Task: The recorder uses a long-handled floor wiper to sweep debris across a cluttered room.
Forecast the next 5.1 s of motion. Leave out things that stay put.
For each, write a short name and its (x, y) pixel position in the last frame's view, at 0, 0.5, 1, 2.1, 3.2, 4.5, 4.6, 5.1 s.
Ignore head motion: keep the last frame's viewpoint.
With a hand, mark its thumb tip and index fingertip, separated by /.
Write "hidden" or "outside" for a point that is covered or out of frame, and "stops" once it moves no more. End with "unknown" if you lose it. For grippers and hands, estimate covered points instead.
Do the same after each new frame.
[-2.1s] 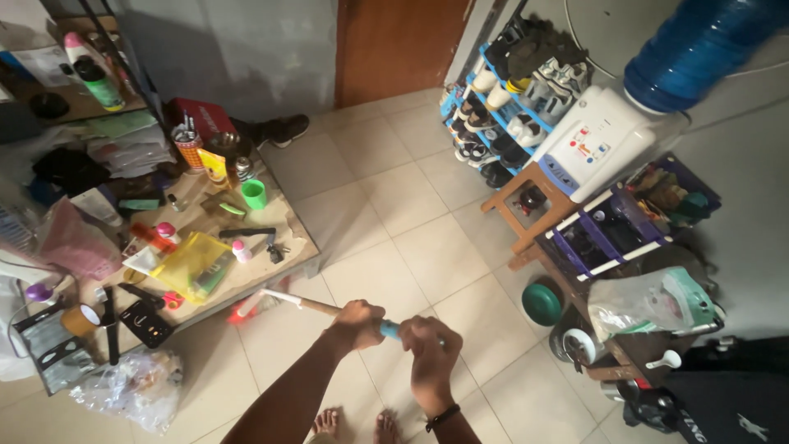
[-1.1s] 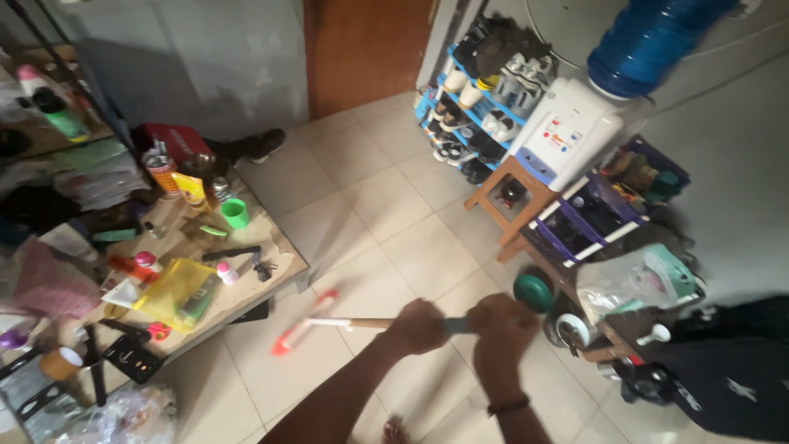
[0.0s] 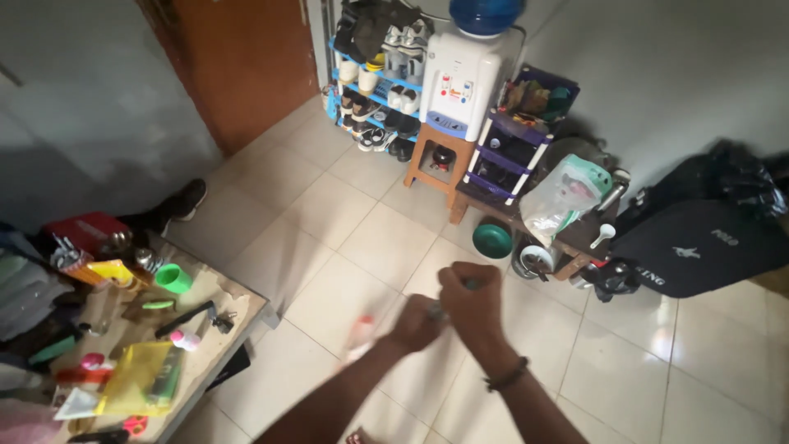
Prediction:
long-handled floor wiper with red head and blue grip: (382, 335) (488, 411) (455, 384) (532, 442) (642, 430) (597, 344) (630, 380) (574, 406)
left hand: (447, 318)/(442, 324) (527, 367)/(526, 342) (536, 360)/(534, 356) (614, 358)/(612, 350) (637, 375)/(642, 359) (603, 373)/(605, 361) (599, 378)/(601, 364) (662, 376)/(658, 355)
right hand: (445, 276)/(454, 300) (507, 316)/(516, 338) (535, 335)/(551, 363) (607, 316)/(609, 329) (632, 341)/(645, 354) (593, 329)/(595, 334) (579, 345)/(583, 348) (648, 331)/(666, 354)

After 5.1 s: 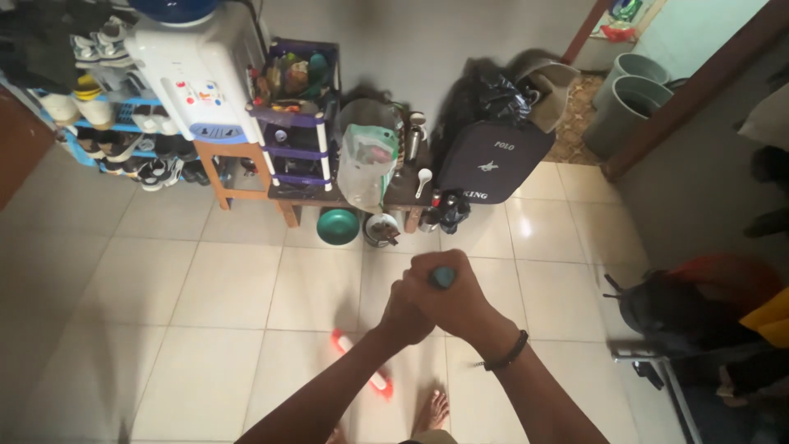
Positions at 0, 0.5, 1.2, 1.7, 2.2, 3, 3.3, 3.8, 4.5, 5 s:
long-handled floor wiper with red head and blue grip: (376, 370) (501, 279) (518, 265) (541, 223) (545, 250) (644, 242) (637, 207) (607, 294) (288, 294) (63, 271)
left hand: (450, 297)/(444, 279) (465, 298)/(469, 285) (515, 279)/(515, 260) (535, 257)/(535, 253) (563, 261)/(572, 246) (652, 249)/(651, 246) (655, 246)/(656, 229) (598, 245)/(594, 227) (308, 284)/(292, 279) (108, 266)/(103, 269)
right hand: (405, 275)/(424, 291) (457, 303)/(470, 303) (531, 255)/(532, 260) (527, 248)/(526, 245) (578, 205)/(582, 212) (654, 212)/(662, 213) (599, 246)/(606, 248) (611, 211)/(619, 220) (225, 257)/(273, 272) outside/(12, 240)

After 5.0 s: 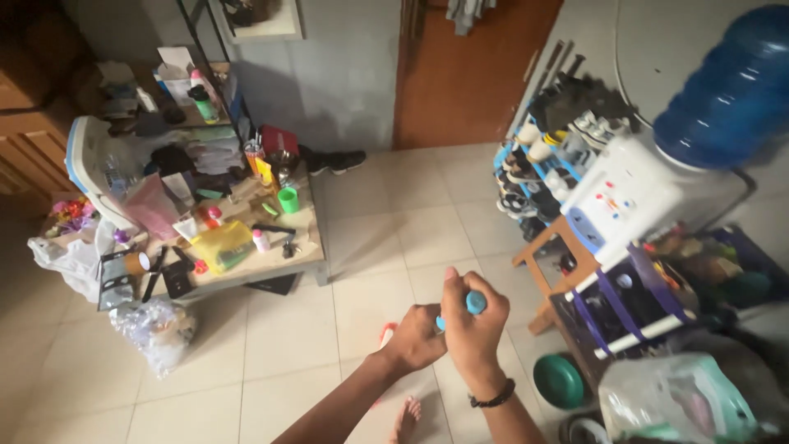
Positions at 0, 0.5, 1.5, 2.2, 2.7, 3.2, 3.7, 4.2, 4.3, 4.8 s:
long-handled floor wiper with red head and blue grip: (441, 323) (437, 210) (420, 90) (452, 52) (492, 16) outside (459, 8) outside outside outside
left hand: (452, 331)/(445, 323) (443, 241)/(433, 243) (424, 118)/(424, 120) (461, 76)/(458, 82) (496, 39)/(495, 39) (480, 28)/(479, 30) (481, 16)/(482, 15) outside outside (528, 8)/(528, 8)
right hand: (448, 273)/(456, 306) (419, 178)/(431, 196) (403, 64)/(407, 76) (453, 6)/(458, 18) outside outside outside outside outside outside

